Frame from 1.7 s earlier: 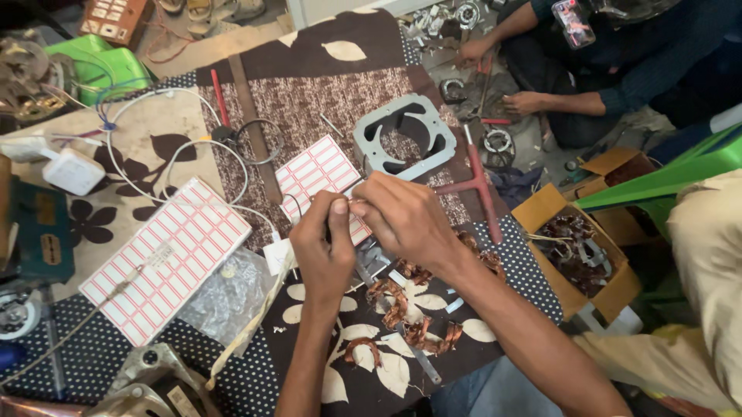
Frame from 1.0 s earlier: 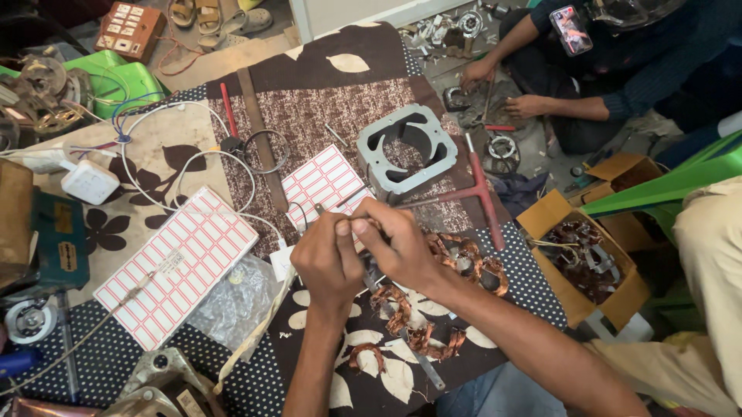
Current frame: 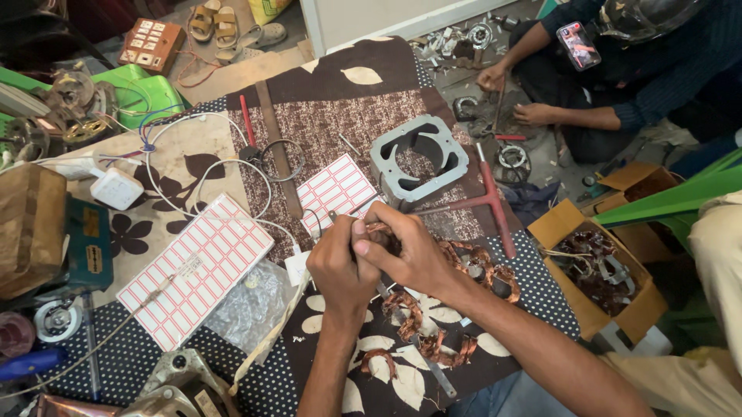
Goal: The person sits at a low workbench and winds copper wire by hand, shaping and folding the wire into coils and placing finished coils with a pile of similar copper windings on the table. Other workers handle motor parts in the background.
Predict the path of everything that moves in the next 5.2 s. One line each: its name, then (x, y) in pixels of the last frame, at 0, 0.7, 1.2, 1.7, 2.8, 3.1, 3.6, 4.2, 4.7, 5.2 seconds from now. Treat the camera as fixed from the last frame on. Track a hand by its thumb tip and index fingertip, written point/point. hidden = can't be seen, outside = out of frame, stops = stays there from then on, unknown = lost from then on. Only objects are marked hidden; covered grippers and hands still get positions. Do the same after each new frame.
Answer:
copper wire coil: (380, 236) (374, 241) (369, 244) (369, 244) (359, 253) (358, 239) (369, 227) (374, 215) (379, 210) (389, 205)
left hand: (359, 221)/(357, 236) (356, 227)/(353, 240) (351, 232)/(346, 244) (349, 230)/(346, 242) (332, 217)/(329, 240) (339, 214)/(336, 240) (359, 215)/(358, 221) (361, 208)/(361, 213) (359, 209)/(366, 213) (371, 213)/(371, 212)
right hand: (357, 246)/(373, 238) (352, 250)/(366, 241) (348, 254)/(358, 246) (347, 252)/(356, 242) (328, 287)/(341, 228) (357, 235)/(360, 231) (384, 209)/(383, 216) (384, 212)/(383, 213) (398, 207)/(393, 193) (413, 176)/(393, 202)

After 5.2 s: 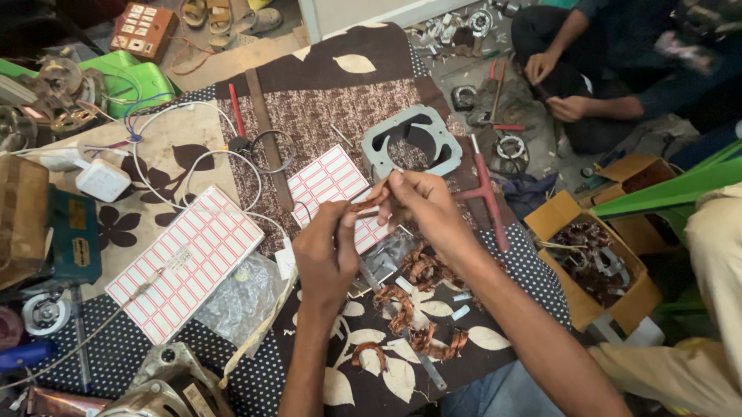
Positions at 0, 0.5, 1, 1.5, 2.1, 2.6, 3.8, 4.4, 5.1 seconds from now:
copper wire coil: (369, 203) (355, 214) (327, 210) (379, 210) (366, 206) (351, 205) (362, 205) (345, 205) (339, 212)
left hand: (349, 211)/(350, 209) (336, 212)/(334, 209) (303, 214)/(313, 210) (365, 222)/(364, 210) (340, 200)/(359, 209) (327, 199)/(346, 216) (341, 202)/(353, 207) (356, 210)/(346, 197) (351, 210)/(349, 203)
right hand: (394, 172)/(374, 199) (373, 213)/(361, 220) (359, 219)/(371, 188) (391, 184)/(373, 197) (386, 205)/(396, 144) (367, 209)/(355, 172) (375, 207)/(378, 219) (370, 201)/(369, 203) (360, 205)/(355, 218)

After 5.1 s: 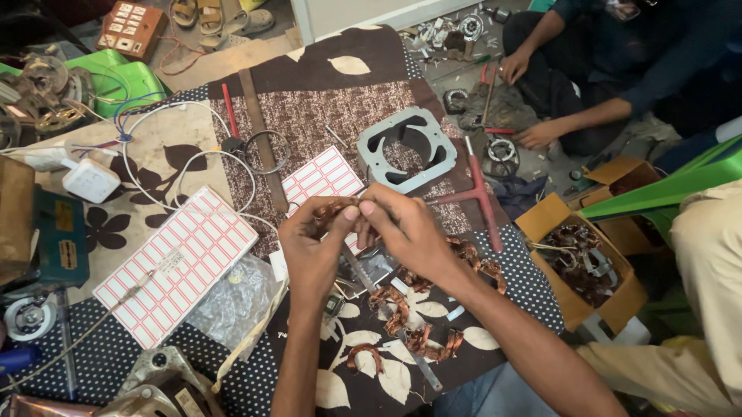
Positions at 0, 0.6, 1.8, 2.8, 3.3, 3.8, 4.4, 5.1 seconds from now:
copper wire coil: (341, 211) (349, 214) (382, 214) (358, 212) (350, 206) (358, 211) (365, 218) (358, 221)
left hand: (353, 209)/(350, 202) (357, 211)/(354, 212) (375, 213)/(376, 207) (356, 211)/(354, 205) (349, 210)/(341, 206) (371, 216)/(347, 194) (398, 252)/(361, 181) (379, 230)/(364, 196)
right hand: (362, 203)/(357, 216) (372, 212)/(368, 218) (386, 192)/(385, 195) (365, 208)/(361, 196) (357, 205)/(344, 196) (374, 202)/(353, 189) (369, 212)/(362, 226) (377, 206)/(362, 217)

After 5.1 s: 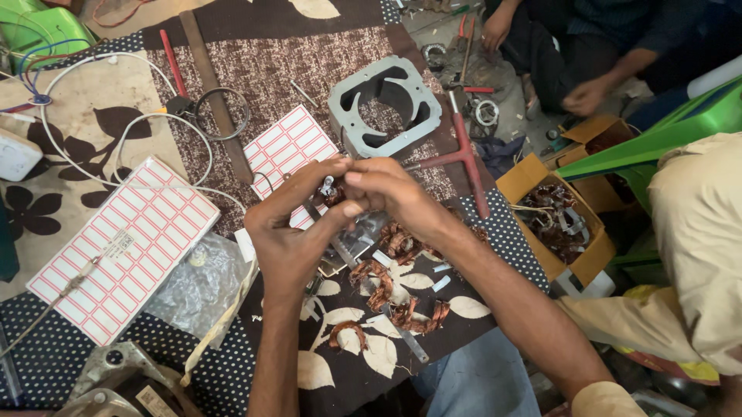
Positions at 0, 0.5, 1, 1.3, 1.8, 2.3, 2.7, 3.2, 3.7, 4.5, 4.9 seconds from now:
copper wire coil: (332, 195) (353, 189) (349, 172) (350, 177) (385, 184) (452, 191) outside outside outside outside outside
left hand: (359, 205)/(337, 161) (392, 207)/(356, 150) (342, 176)/(331, 160) (351, 180)/(337, 159) (381, 200)/(383, 192) (420, 245)/(420, 209) outside outside outside outside outside
right hand: (356, 174)/(337, 189) (366, 162)/(348, 183) (359, 165)/(347, 165) (355, 164)/(356, 173) (389, 131)/(374, 170) (488, 134)/(452, 159) outside outside outside outside outside

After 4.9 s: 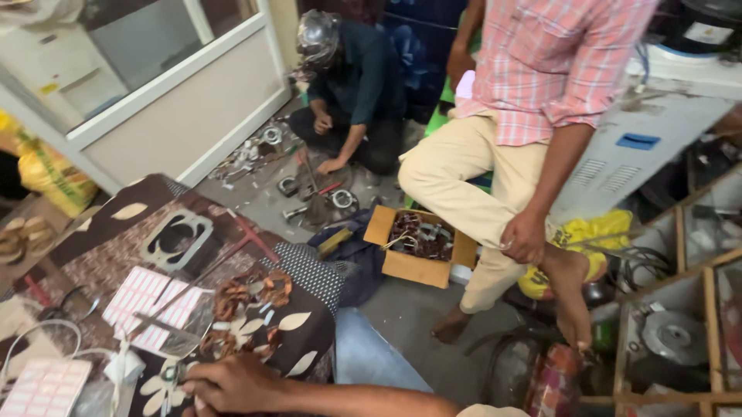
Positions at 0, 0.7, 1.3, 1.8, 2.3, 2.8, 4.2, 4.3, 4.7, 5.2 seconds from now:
left hand: (215, 379)/(209, 383) outside outside outside outside outside outside outside outside outside
right hand: (191, 388)/(191, 383) outside outside outside outside outside outside outside outside outside

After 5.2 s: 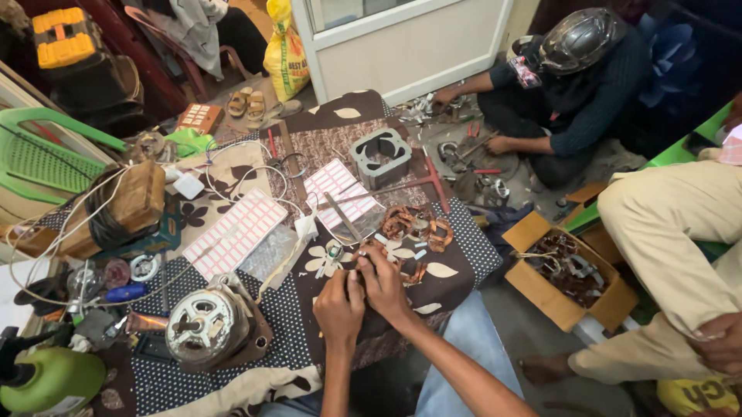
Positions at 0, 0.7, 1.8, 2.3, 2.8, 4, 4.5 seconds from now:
copper wire coil: (357, 269) (349, 284) (337, 285) (324, 286) (336, 285) stops
left hand: (351, 274)/(351, 276) (338, 273)/(345, 282) (323, 274)/(334, 280) (314, 276)/(321, 279) (330, 278)/(325, 285) (314, 281)/(314, 293) (311, 284)/(318, 297)
right hand: (363, 258)/(358, 257) (352, 262)/(350, 270) (340, 265)/(335, 275) (330, 281)/(327, 275) (344, 268)/(342, 271) (341, 268)/(346, 272) (348, 265)/(342, 277)

